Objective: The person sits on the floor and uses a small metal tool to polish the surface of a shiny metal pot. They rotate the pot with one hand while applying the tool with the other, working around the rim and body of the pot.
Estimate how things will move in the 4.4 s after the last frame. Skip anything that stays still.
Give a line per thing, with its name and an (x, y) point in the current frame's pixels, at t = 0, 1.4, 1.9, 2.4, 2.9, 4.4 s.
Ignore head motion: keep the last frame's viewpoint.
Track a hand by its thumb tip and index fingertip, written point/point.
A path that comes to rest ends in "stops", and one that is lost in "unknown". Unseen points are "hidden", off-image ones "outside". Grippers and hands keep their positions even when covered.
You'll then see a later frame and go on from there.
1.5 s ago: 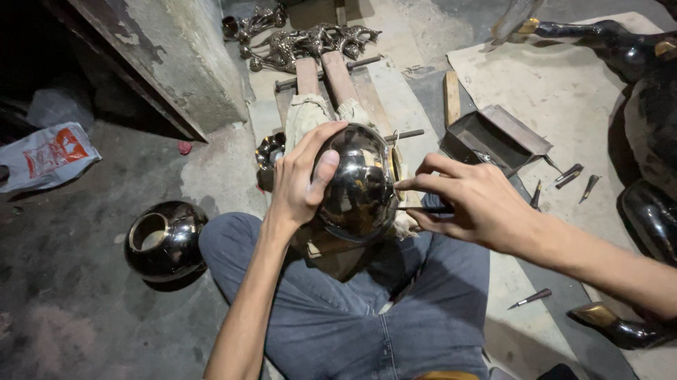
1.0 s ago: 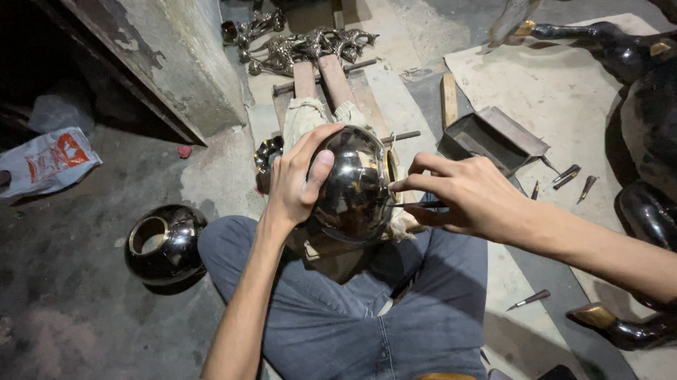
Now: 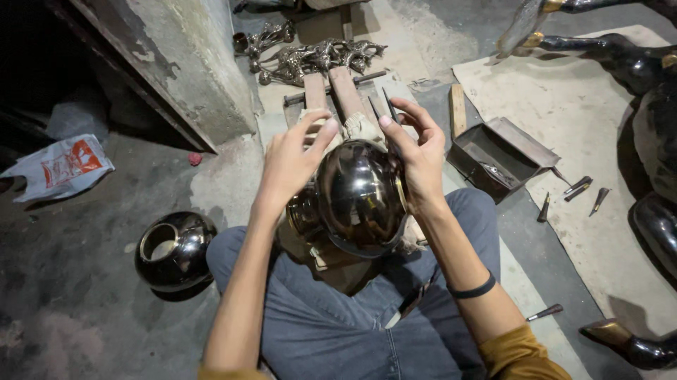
two-pronged metal divider tool: (391, 121) (448, 204) (442, 196) (433, 182) (443, 196) (430, 183)
left hand: (335, 132)/(333, 129) (346, 151)/(357, 132) stops
right hand: (386, 122)/(392, 102) (432, 216)/(427, 184) (426, 206)/(424, 179) (419, 196)/(415, 164) (425, 210)/(419, 183) (418, 201)/(421, 177)

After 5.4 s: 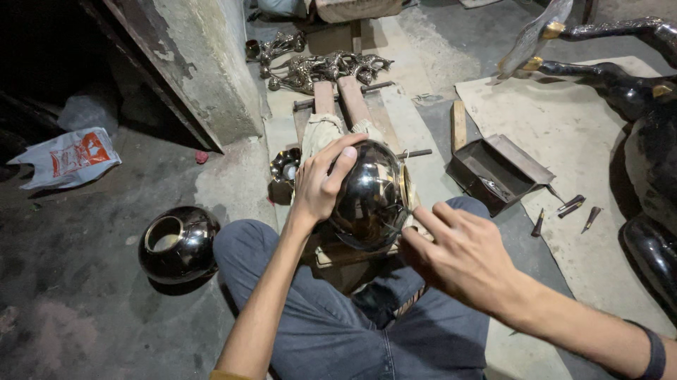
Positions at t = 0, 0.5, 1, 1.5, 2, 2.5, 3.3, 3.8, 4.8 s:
two-pronged metal divider tool: (417, 235) (418, 233) (433, 227) (435, 222) (434, 218) (451, 192) (404, 148) (389, 139) (427, 166)
left hand: (349, 151)/(363, 137) (350, 150)/(362, 136) (351, 151)/(363, 137) (351, 150)/(363, 137) (350, 148)/(363, 136) (347, 146)/(360, 138) (371, 126)/(381, 145) (340, 150)/(344, 133) (338, 173)/(347, 144)
right hand: (421, 255)/(416, 233) (407, 237)/(411, 208) (417, 238)/(409, 208) (422, 235)/(407, 206) (423, 234)/(410, 205) (427, 204)/(416, 174) (405, 136)/(400, 116) (386, 131)/(383, 115) (414, 178)/(414, 148)

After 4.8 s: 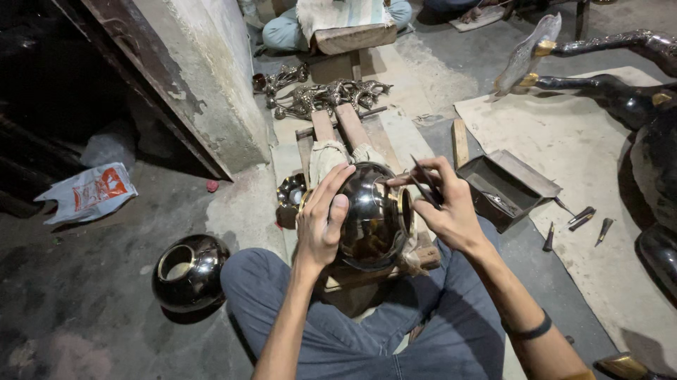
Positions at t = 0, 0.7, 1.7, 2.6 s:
two-pronged metal divider tool: (428, 186) (431, 208) (453, 219) (439, 228)
left hand: (340, 197)/(349, 168) (340, 197)/(349, 168) (345, 170)/(355, 155) (345, 164)/(356, 155)
right hand: (417, 197)/(414, 169) (422, 217)/(421, 186) (437, 228)/(441, 199) (428, 236)/(430, 211)

